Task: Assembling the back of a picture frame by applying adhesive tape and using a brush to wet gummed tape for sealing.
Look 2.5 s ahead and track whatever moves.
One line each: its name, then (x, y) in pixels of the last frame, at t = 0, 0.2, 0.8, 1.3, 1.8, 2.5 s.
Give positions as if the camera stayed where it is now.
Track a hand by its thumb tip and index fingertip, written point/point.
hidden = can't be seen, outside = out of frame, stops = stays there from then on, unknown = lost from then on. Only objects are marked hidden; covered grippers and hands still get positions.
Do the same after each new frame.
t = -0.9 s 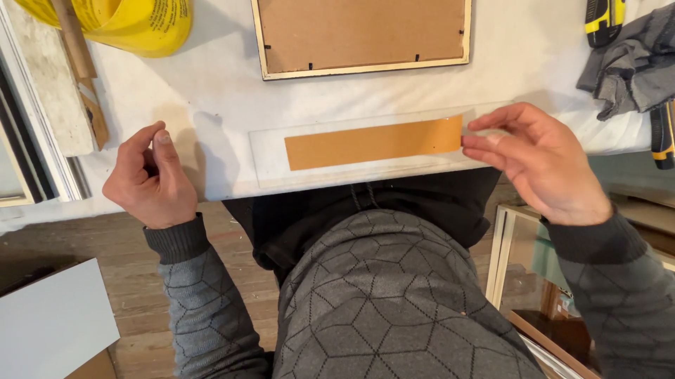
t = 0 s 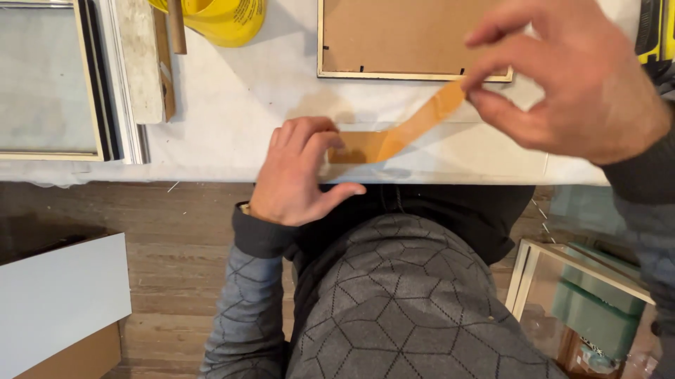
brown gummed tape strip: (401, 135) (401, 105) (434, 48) (420, 55) (422, 55) (427, 54)
left hand: (362, 185)/(337, 142) (349, 161)/(331, 129) (318, 69)/(310, 71) (328, 49)/(314, 55) (392, 133)/(372, 62) (413, 144)/(374, 72)
right hand: (478, 97)/(479, 79) (496, 46)/(498, 39) (542, 37)/(543, 37) (510, 56)/(513, 63) (514, 54)/(518, 58) (518, 50)/(523, 54)

